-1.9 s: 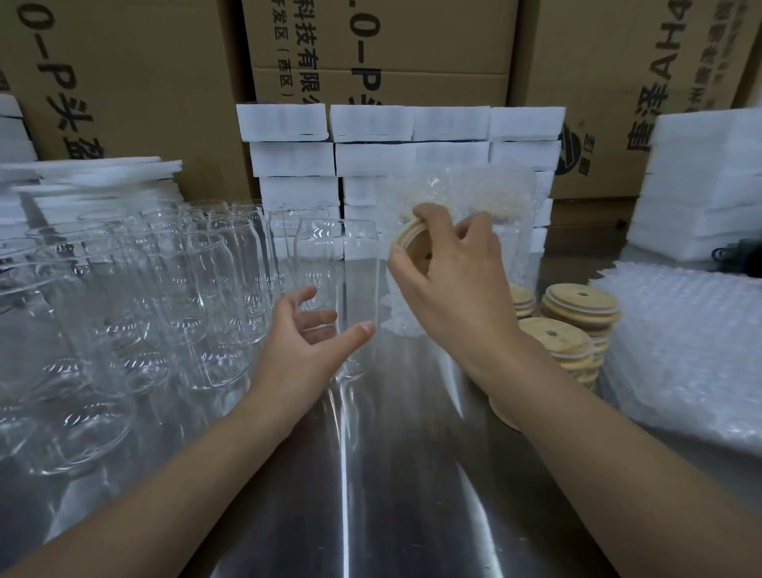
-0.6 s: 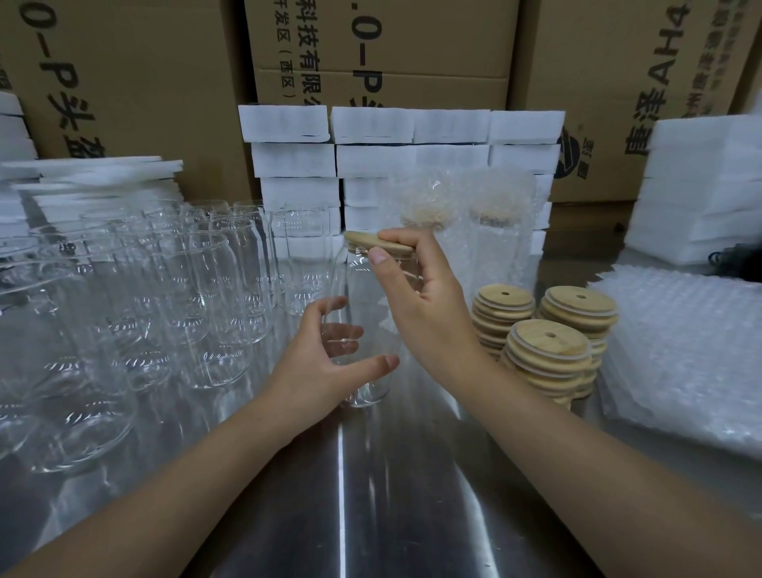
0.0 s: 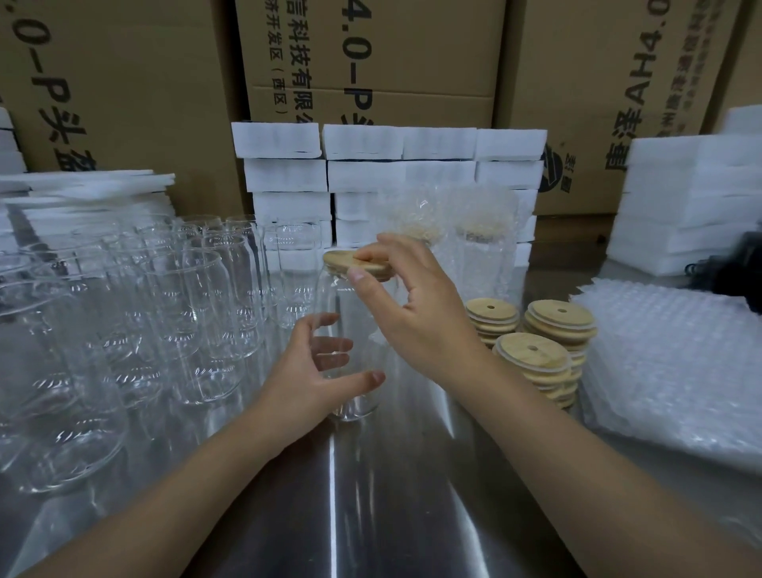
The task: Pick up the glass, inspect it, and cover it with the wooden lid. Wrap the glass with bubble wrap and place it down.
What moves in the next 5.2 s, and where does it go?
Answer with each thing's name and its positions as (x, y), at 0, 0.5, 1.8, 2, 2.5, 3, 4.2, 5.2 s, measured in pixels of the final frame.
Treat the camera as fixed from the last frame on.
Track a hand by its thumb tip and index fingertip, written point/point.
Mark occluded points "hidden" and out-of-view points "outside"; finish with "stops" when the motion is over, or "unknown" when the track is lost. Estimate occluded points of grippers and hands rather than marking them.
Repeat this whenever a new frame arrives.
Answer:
clear drinking glass: (354, 338) (359, 340) (296, 292) (296, 294) (287, 293) (283, 294) (285, 296) (286, 276)
round wooden lid: (357, 263) (367, 266) (281, 210) (278, 210) (265, 209) (257, 208) (256, 209) (235, 188)
bubble wrap bag: (670, 356) (670, 356) (409, 296) (385, 324) (402, 369) (365, 394) (393, 353) (363, 416)
left hand: (382, 382)/(343, 316) (384, 383)/(342, 314) (352, 331)/(290, 268) (352, 331)/(288, 267) (346, 326)/(280, 268) (341, 322)/(274, 266) (340, 319)/(278, 271) (335, 313)/(281, 259)
right hand: (352, 266)/(350, 250) (619, 327)/(634, 298) (385, 317)/(385, 300) (361, 346)/(344, 316) (373, 322)/(379, 335) (315, 418)/(335, 415) (377, 308)/(373, 296) (274, 445)/(283, 389)

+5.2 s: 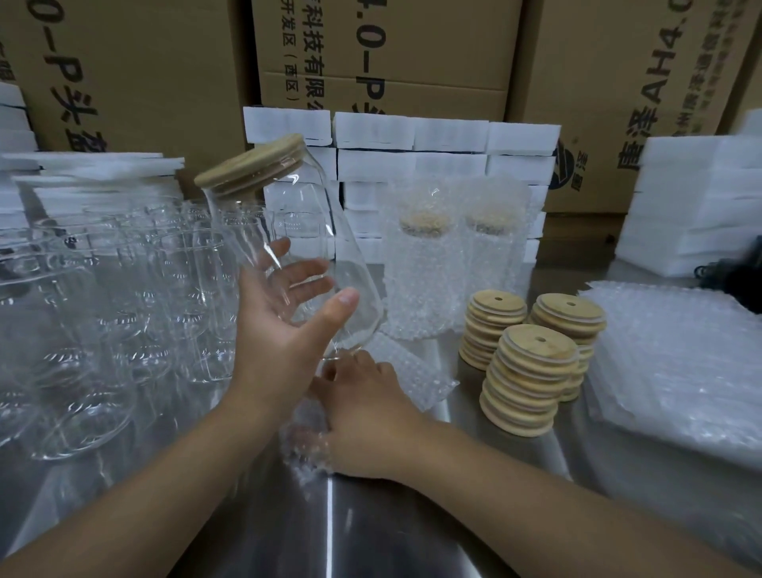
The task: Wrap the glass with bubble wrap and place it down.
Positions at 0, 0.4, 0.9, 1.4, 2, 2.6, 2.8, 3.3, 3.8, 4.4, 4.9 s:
clear drinking glass: (298, 256) (317, 274) (346, 276) (425, 267) (432, 268) (412, 264) (408, 269) (416, 265) (417, 267) (404, 272) (410, 269)
round wooden lid: (251, 164) (290, 181) (351, 188) (461, 195) (464, 192) (481, 208) (475, 214) (481, 205) (474, 189) (448, 192) (448, 189)
bubble wrap bag: (369, 399) (362, 401) (367, 398) (367, 398) (373, 393) (362, 384) (371, 382) (381, 374) (395, 364) (394, 366) (402, 384)
left hand: (346, 294)/(293, 240) (360, 304)/(314, 256) (380, 313)/(313, 237) (408, 381)/(333, 251) (355, 392)/(352, 271) (330, 338)/(318, 285) (342, 328)/(328, 294) (328, 317)/(321, 278) (328, 272)/(316, 243) (415, 363)/(337, 227) (406, 348)/(313, 217)
right hand: (279, 426)/(289, 371) (325, 390)/(328, 360) (351, 313)/(359, 254) (390, 251)/(431, 236) (386, 251)/(444, 230) (397, 243)/(414, 243) (408, 247)/(401, 246) (424, 238)/(408, 238) (395, 240)/(414, 229) (373, 256)/(403, 234) (379, 260)/(417, 227)

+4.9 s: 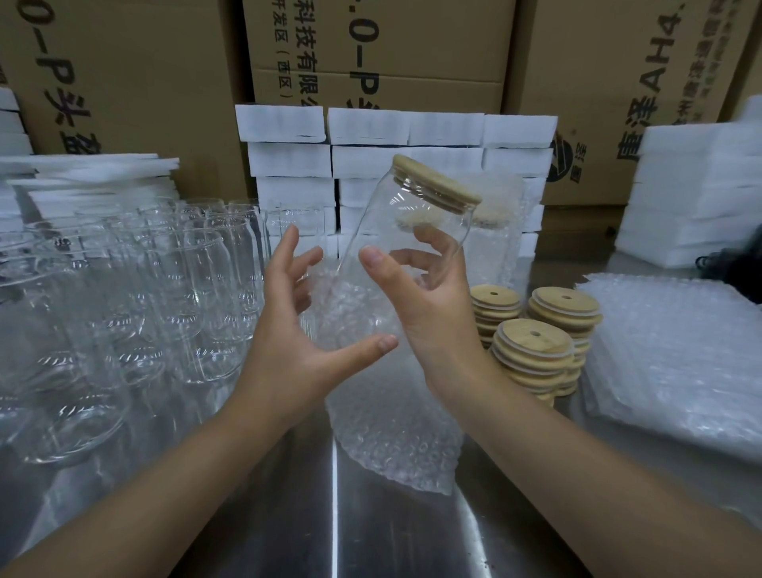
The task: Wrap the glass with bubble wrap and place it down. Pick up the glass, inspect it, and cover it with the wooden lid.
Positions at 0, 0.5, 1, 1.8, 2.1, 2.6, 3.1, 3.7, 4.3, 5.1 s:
clear drinking glass: (399, 265) (364, 291) (324, 312) (378, 278) (367, 301) (365, 307) (355, 316) (429, 252) (320, 237) (306, 254)
round wooden lid: (436, 182) (376, 210) (307, 234) (400, 192) (372, 222) (372, 227) (360, 237) (460, 184) (324, 183) (312, 198)
bubble wrap bag: (389, 381) (366, 386) (344, 357) (377, 272) (367, 277) (365, 277) (360, 289) (434, 231) (323, 220) (306, 234)
left hand: (395, 345)/(299, 214) (395, 352)/(321, 243) (358, 299)/(283, 235) (397, 374)/(363, 287) (399, 370)/(370, 294) (394, 369)/(367, 290) (399, 361)/(358, 277) (395, 398)/(385, 312) (388, 394)/(382, 348) (389, 395)/(386, 358)
right hand: (366, 256)/(407, 222) (329, 292)/(369, 240) (329, 318)/(361, 239) (355, 285)/(382, 238) (346, 291)/(376, 243) (348, 283)/(377, 235) (349, 264)/(374, 234) (397, 246)/(495, 182) (301, 242)/(342, 172) (295, 264)/(325, 197)

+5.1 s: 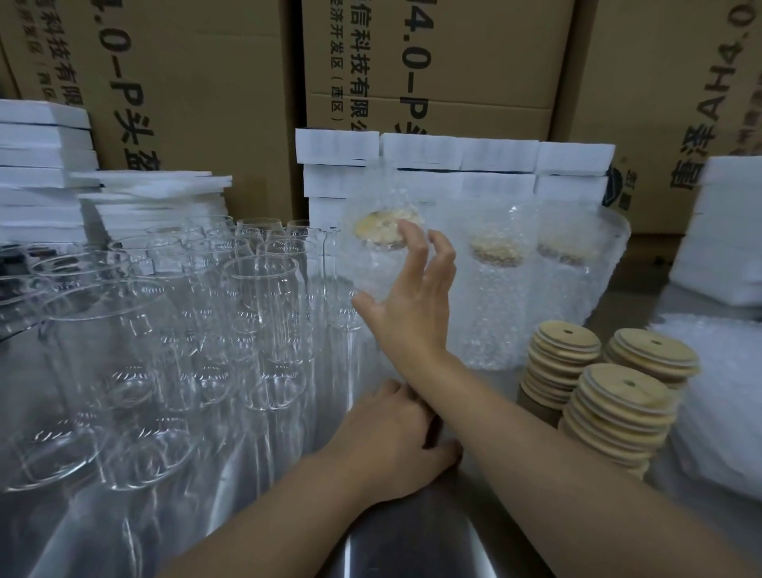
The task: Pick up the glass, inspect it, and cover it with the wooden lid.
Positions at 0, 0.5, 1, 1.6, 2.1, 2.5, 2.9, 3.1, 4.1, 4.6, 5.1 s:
clear drinking glass: (383, 286) (403, 255) (405, 268) (413, 269) stops
round wooden lid: (386, 228) (406, 210) (411, 225) (415, 227) (420, 229) stops
bubble wrap bag: (383, 265) (405, 243) (406, 256) (413, 257) stops
clear drinking glass: (351, 280) (351, 280) (351, 280) (351, 280) (380, 232) (438, 328) (424, 331) (420, 340) (429, 360) (435, 363) (439, 365)
left hand: (460, 436)/(451, 394) (463, 439)/(452, 398) (463, 439)/(450, 401) (463, 438)/(448, 400) (452, 411)/(404, 340) (445, 394)/(379, 314) (438, 392)/(401, 330) (428, 392)/(398, 340) (423, 393)/(395, 325) (451, 412)/(393, 312) (453, 432)/(399, 320)
right hand: (361, 291)/(400, 227) (389, 254)/(418, 206) (394, 261)/(429, 214) (355, 260)/(357, 247) (382, 229)/(388, 222) (432, 358)/(445, 349) (414, 372)/(453, 338) (439, 354)/(457, 294) (416, 377)/(445, 315) (429, 349)/(461, 316) (456, 317)/(462, 324)

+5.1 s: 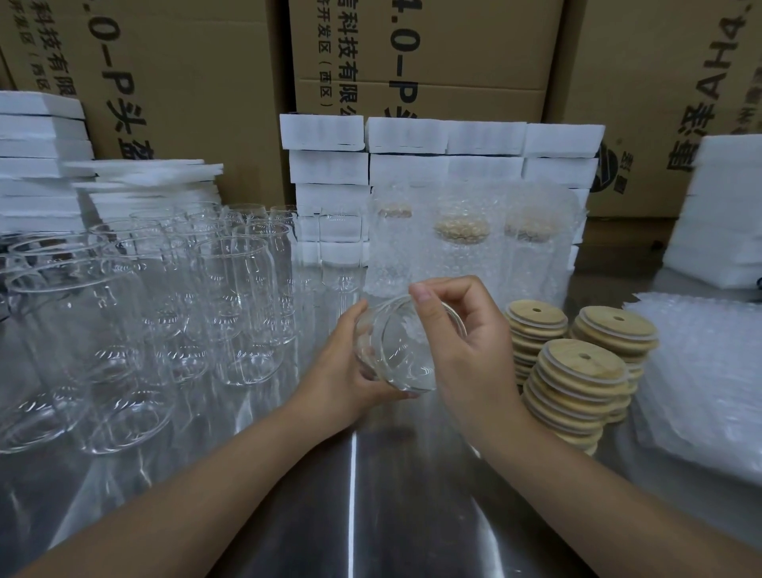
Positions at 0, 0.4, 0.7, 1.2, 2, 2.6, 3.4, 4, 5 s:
clear drinking glass: (405, 341) (396, 327) (388, 328) (391, 331) (406, 324) (367, 312) (389, 318) (399, 323) (398, 325)
left hand: (418, 404)/(372, 300) (424, 388)/(383, 298) (425, 390)/(375, 293) (409, 362)/(378, 321) (435, 399)/(393, 313) (351, 296)/(385, 316) (347, 289)/(432, 340) (366, 305)/(434, 375) (366, 305)/(424, 376)
right hand: (409, 290)/(415, 297) (436, 290)/(411, 266) (415, 307)/(404, 257) (339, 378)/(389, 274) (464, 281)/(426, 281) (365, 338)/(374, 277) (365, 354)/(397, 276) (385, 326)/(410, 277) (419, 288)/(408, 275)

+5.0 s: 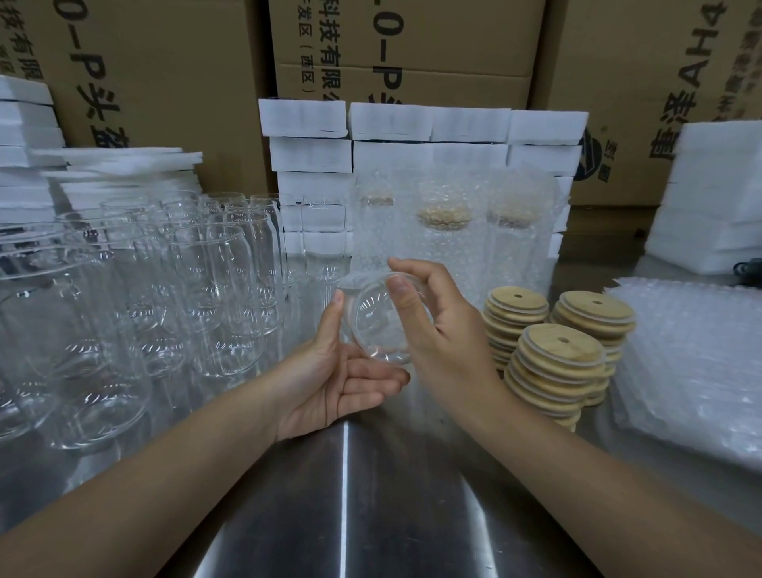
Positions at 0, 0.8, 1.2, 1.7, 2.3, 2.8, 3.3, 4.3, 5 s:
clear drinking glass: (379, 312) (351, 281) (429, 277) (425, 273) (421, 283) (423, 280) (423, 290) (414, 279) (385, 301)
left hand: (345, 293)/(406, 364) (407, 352)/(357, 268) (430, 362)/(378, 248) (394, 314)/(410, 304) (421, 354)/(399, 284) (402, 350)/(396, 314) (403, 333)/(419, 318) (389, 340)/(394, 294) (388, 338)/(409, 310)
right hand: (395, 273)/(386, 261) (391, 295)/(381, 254) (385, 268)/(474, 208) (405, 264)/(444, 229) (404, 266)/(475, 211) (382, 283)/(481, 205) (394, 274)/(483, 214) (396, 274)/(472, 207) (363, 292)/(408, 216)

